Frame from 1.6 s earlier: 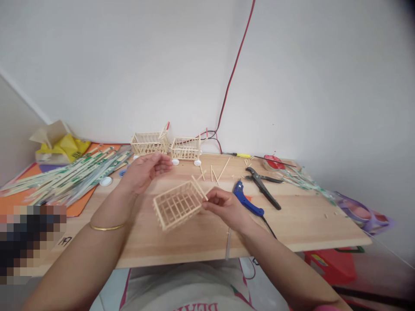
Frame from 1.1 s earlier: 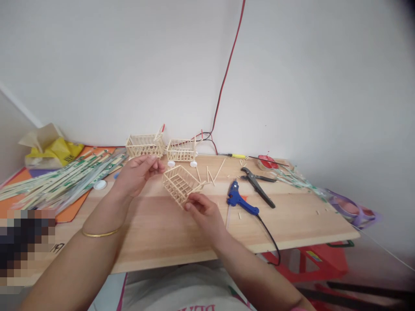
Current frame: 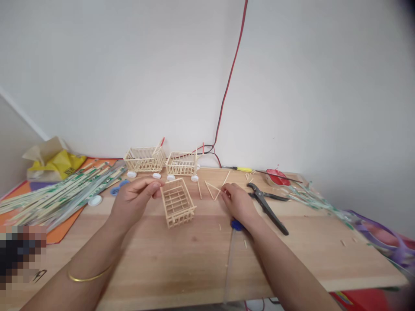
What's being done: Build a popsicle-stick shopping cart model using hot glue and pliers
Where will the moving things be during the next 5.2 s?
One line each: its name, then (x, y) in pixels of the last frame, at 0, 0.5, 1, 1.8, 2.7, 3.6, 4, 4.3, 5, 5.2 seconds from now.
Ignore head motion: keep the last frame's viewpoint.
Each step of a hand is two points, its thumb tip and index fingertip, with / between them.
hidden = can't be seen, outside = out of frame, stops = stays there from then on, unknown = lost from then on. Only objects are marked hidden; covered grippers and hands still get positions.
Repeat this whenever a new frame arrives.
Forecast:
long wooden stick: (215, 187) (214, 187) (201, 198) (184, 219) (186, 218) (191, 238) stops
left hand: (157, 184)/(162, 187) (162, 197)/(166, 197) (171, 208)/(175, 204) (168, 228)/(167, 230) (167, 224)/(164, 231) (167, 220)/(168, 208) (185, 215)/(186, 213) (185, 211)/(183, 215) stops
right hand: (223, 193)/(222, 195) (225, 190)/(221, 191) (220, 198)/(214, 196) (205, 215)/(198, 213) (205, 214)/(203, 214) (204, 229)/(201, 229) (195, 219)/(191, 211) (197, 221)/(191, 222) (196, 223)/(190, 227) (193, 223)/(187, 227)

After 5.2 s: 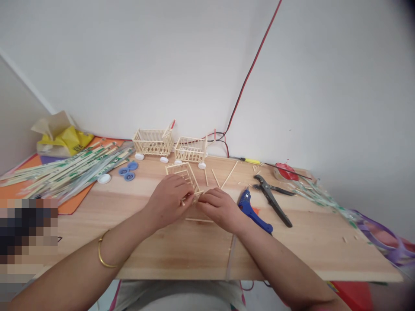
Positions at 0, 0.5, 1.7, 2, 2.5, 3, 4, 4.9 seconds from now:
wooden stick cart basket without wheels: (185, 181) (184, 181) (180, 180) (180, 181) (183, 186) (189, 195) stops
short wooden stick: hidden hidden (207, 187) (206, 186) (218, 177) (221, 183) (205, 170) (204, 166)
blue hot glue gun: (248, 208) (248, 208) (248, 208) (248, 208) (248, 208) (255, 202) (269, 191) (243, 191)
left hand: (193, 193)/(191, 198) (194, 194)/(191, 199) (197, 200)/(198, 189) (196, 201)/(198, 189) (198, 213)/(206, 189) (216, 192)/(217, 189) (208, 165)/(202, 166) (202, 165)/(204, 166)
right hand: (201, 208)/(195, 211) (197, 212)/(194, 212) (214, 189)/(212, 187) (211, 189)/(209, 187) (227, 181)/(221, 177) (223, 187)/(223, 181) (257, 198)/(253, 197) (231, 198)/(237, 203)

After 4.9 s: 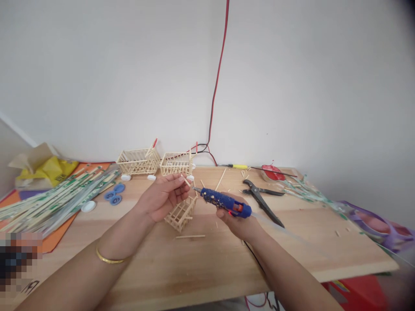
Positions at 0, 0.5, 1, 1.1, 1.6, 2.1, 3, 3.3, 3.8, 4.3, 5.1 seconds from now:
short wooden stick: (187, 181) (187, 182) (188, 182) (188, 182) (199, 187) (201, 190) (204, 190) (204, 191) (203, 191) (200, 194) (203, 197)
blue hot glue gun: (224, 202) (224, 203) (224, 199) (223, 195) (213, 193) (211, 194) (213, 195) (221, 190) (217, 201) stops
left hand: (185, 180)/(185, 181) (186, 181)/(186, 181) (189, 180)/(187, 182) (191, 181)/(188, 182) (199, 188)/(199, 188) (198, 190)/(202, 190) (201, 195)/(207, 188) (200, 197)/(206, 188) (200, 196)/(203, 188) (196, 193)/(200, 185) (195, 203)/(199, 199)
right hand: (213, 210)/(222, 214) (212, 212)/(216, 210) (213, 206)/(218, 208) (213, 202)/(219, 203) (204, 207)/(203, 201) (203, 207)/(201, 202) (204, 205)/(202, 202) (220, 203)/(221, 197) (214, 198)/(212, 189) (206, 198)/(203, 197) (208, 200)/(206, 199)

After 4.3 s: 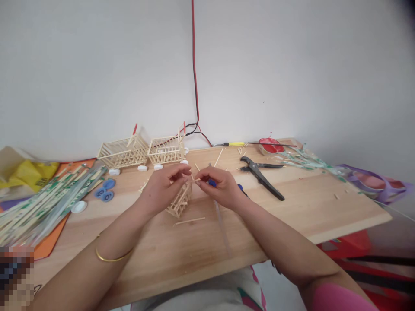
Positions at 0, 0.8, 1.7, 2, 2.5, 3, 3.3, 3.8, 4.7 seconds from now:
left hand: (188, 178)/(192, 170) (189, 189)/(193, 184) (188, 190)/(196, 184) (189, 190)/(196, 186) (190, 188)/(195, 187) (190, 188)/(196, 187) (190, 188)/(196, 184) (189, 183)/(196, 185) (188, 185)/(196, 184)

